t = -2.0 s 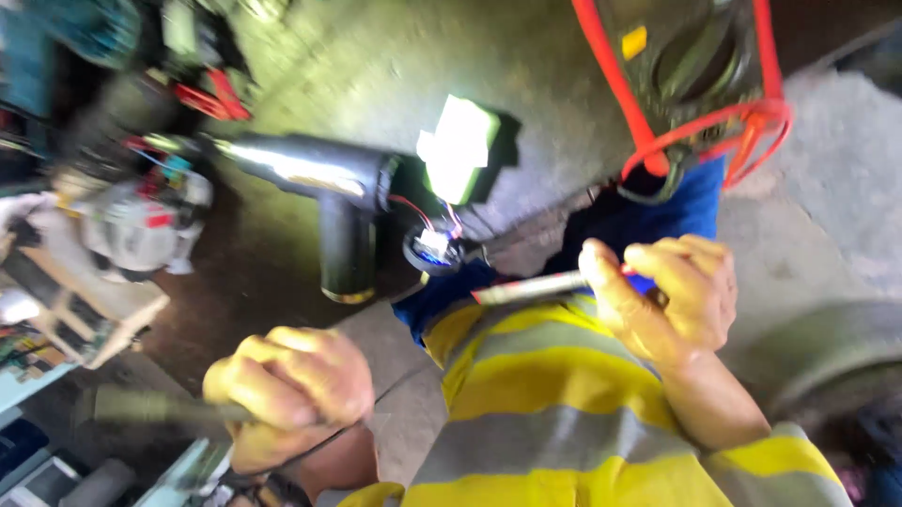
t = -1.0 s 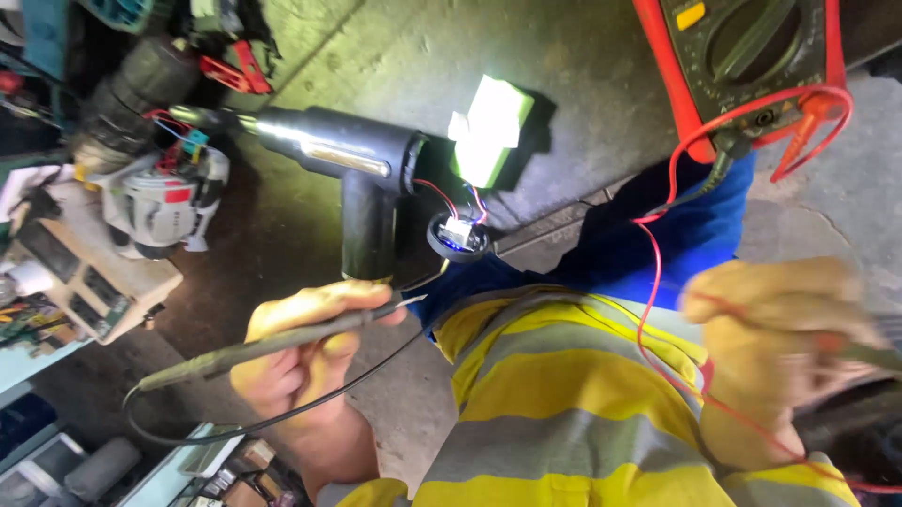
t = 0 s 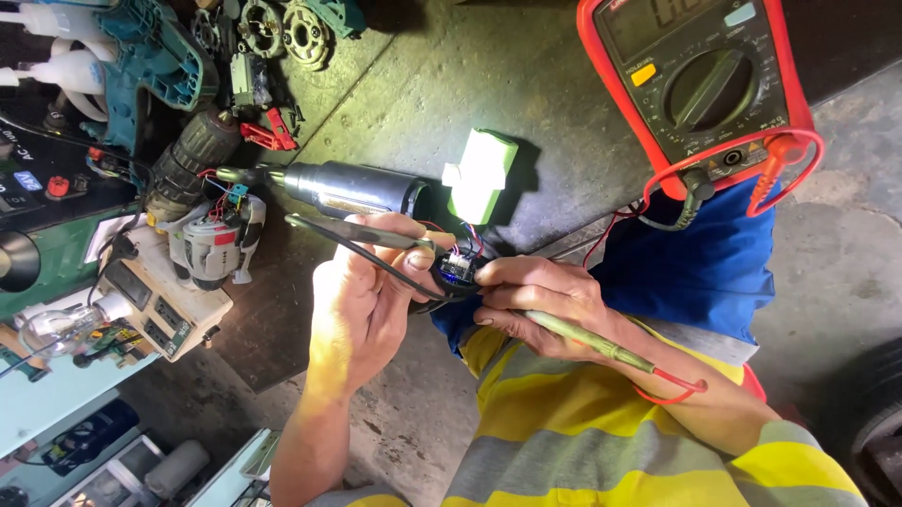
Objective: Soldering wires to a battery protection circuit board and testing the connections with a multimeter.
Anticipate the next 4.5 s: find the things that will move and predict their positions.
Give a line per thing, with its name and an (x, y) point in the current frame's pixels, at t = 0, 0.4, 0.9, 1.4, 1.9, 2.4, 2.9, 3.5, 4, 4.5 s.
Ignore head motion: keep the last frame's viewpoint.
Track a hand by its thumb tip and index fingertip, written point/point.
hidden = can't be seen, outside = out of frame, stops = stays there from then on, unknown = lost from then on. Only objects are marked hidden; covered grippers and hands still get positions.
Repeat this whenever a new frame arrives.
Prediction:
black multimeter probe: (369, 234) (397, 219) (404, 216) (408, 202) (440, 194) (432, 192) (430, 183) (422, 177) stops
red multimeter probe: (571, 332) (574, 338) (570, 337) (566, 344) (569, 344) (574, 341) (579, 341) (672, 264) (653, 249) (649, 240)
left hand: (417, 251)/(436, 246) (438, 252)/(442, 232) (441, 250)/(438, 230) (443, 241)/(445, 234) (454, 236)/(466, 231) (452, 231)/(464, 209) (443, 230)/(466, 224) (450, 236)/(466, 233) (451, 239)/(463, 241) (455, 237)/(465, 241)
right hand: (483, 320)/(486, 303) (485, 321)/(483, 305) (485, 319)/(479, 305) (478, 317)/(480, 302) (481, 320)/(482, 305) (489, 315)/(477, 300) (487, 312)/(480, 301) (604, 264)/(554, 267) (532, 268)/(561, 258) (528, 267)/(555, 252)

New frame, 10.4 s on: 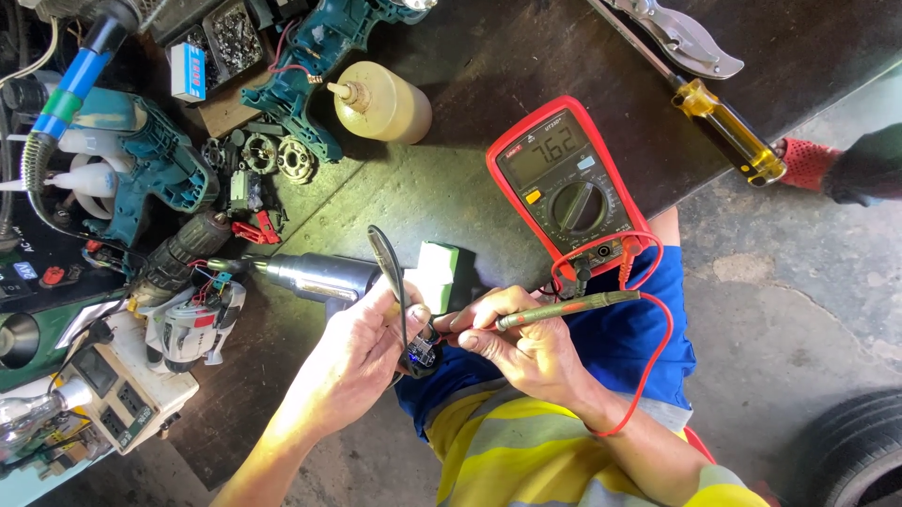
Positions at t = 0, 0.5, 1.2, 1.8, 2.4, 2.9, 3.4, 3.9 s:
left hand: (424, 312)/(422, 324) (418, 312)/(424, 321) (407, 311)/(419, 319) (403, 318)/(421, 319) (411, 314)/(428, 316) stops

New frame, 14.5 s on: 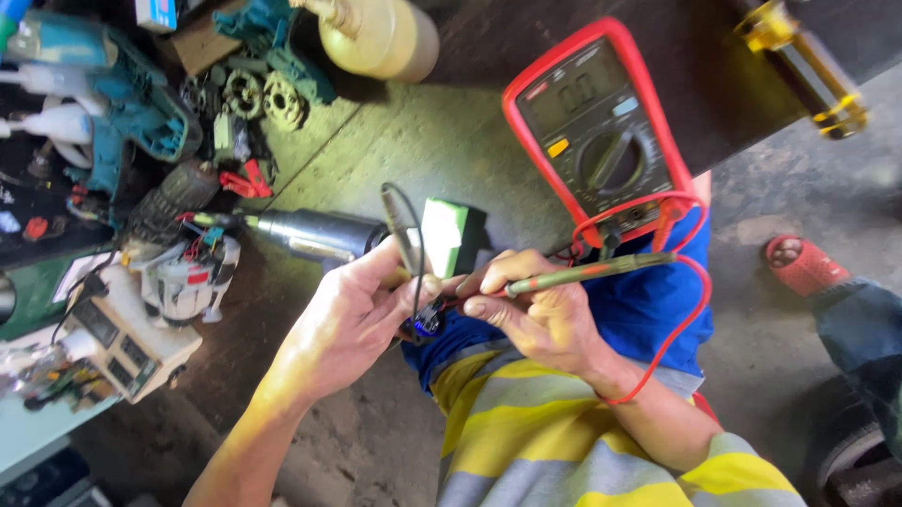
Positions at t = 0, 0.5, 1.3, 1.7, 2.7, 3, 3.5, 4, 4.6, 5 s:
black multimeter probe: (404, 244) (417, 253) (425, 255) (423, 253) (417, 248) stops
left hand: (432, 285)/(447, 273) (435, 288)/(449, 287) (435, 294)/(457, 285) (440, 294)/(459, 285) (440, 292)/(443, 300) (440, 292)/(441, 300) (440, 291)/(440, 301) (440, 291)/(440, 301) (438, 289)/(439, 301) (433, 291)/(452, 285)

